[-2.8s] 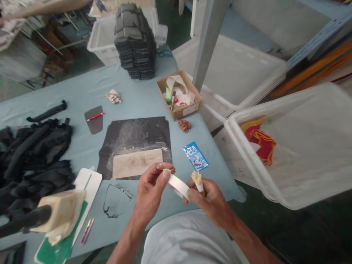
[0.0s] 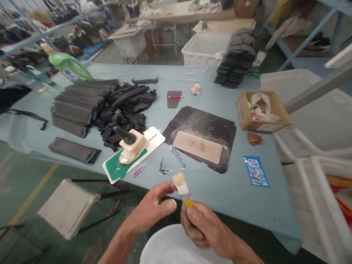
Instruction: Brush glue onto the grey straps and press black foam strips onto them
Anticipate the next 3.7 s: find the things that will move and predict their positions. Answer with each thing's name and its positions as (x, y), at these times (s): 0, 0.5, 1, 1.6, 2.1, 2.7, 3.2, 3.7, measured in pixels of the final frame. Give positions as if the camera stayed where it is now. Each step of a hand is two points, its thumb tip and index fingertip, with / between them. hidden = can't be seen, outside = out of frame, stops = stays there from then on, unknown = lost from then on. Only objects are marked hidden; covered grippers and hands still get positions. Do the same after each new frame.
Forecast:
yellow-handled glue brush: (187, 199) (93, 227) (97, 226) (71, 198) (68, 182) (76, 182) (67, 164) (60, 166)
left hand: (175, 199)/(182, 196) (81, 216)/(112, 220) (94, 221)/(107, 215) (55, 189)/(70, 198) (59, 174)/(67, 186) (68, 170)/(85, 178) (62, 152)/(77, 163) (52, 153)/(67, 163)
right hand: (187, 206)/(189, 226) (88, 236)/(106, 253) (93, 236)/(96, 233) (74, 206)/(77, 198) (62, 192)/(72, 187) (74, 184)/(84, 179) (68, 167)/(74, 160) (58, 167)/(59, 171)

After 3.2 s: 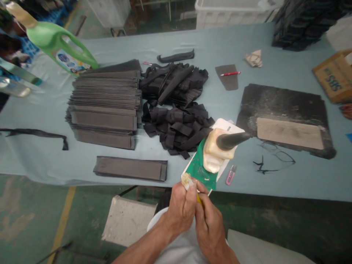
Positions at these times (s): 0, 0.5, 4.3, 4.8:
yellow-handled glue brush: (197, 197) (182, 202) hidden outside
left hand: (194, 184)/(207, 192) (174, 189)/(187, 194) (105, 200)/(103, 208) (102, 244)/(100, 241)
right hand: (196, 201)/(189, 187) (177, 203)/(173, 206) unknown

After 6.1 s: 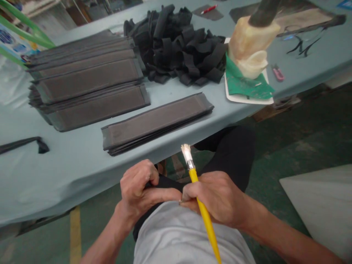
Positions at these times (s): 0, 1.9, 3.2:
yellow-handled glue brush: (201, 203) hidden (215, 204)
left hand: (185, 194)/(153, 192) (164, 191)/(136, 186) (161, 172)/(180, 189)

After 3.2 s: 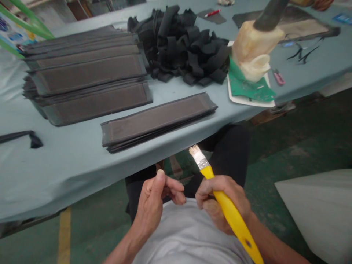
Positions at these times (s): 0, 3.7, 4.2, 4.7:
yellow-handled glue brush: (224, 203) (313, 20) (342, 10) (203, 93)
right hand: (202, 201)/(201, 196) (312, 11)/(297, 33) (323, 6)/(312, 25) (206, 76)/(205, 88)

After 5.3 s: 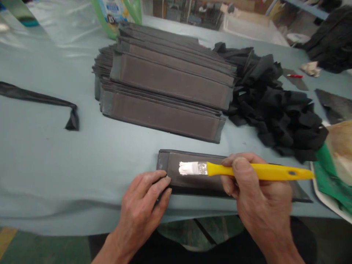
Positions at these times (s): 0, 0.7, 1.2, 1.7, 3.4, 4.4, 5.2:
yellow-handled glue brush: (245, 171) (250, 169) (342, 187) (231, 165) outside (275, 165) (261, 169)
right hand: (235, 154)/(223, 169) (234, 156)/(228, 169) (316, 169)/(304, 182) (228, 154)/(222, 168) outside (263, 152)/(258, 169) (241, 155)/(237, 171)

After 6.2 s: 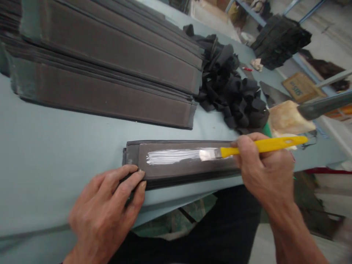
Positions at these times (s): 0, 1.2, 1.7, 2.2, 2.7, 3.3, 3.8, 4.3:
yellow-handled glue brush: (252, 147) (222, 150) (260, 154) (264, 167) (272, 187) (322, 187) (278, 160) (277, 160)
thin stack of grey straps: (195, 161) (195, 161) (195, 161) (195, 161) (195, 161) (200, 160) (201, 162) (184, 158)
right hand: (238, 136)/(234, 151) (213, 138)/(207, 154) (257, 142)/(245, 153) (273, 156)/(264, 163) (300, 180)/(267, 178) outside/(313, 181) (303, 155)/(272, 155) (306, 159)/(275, 159)

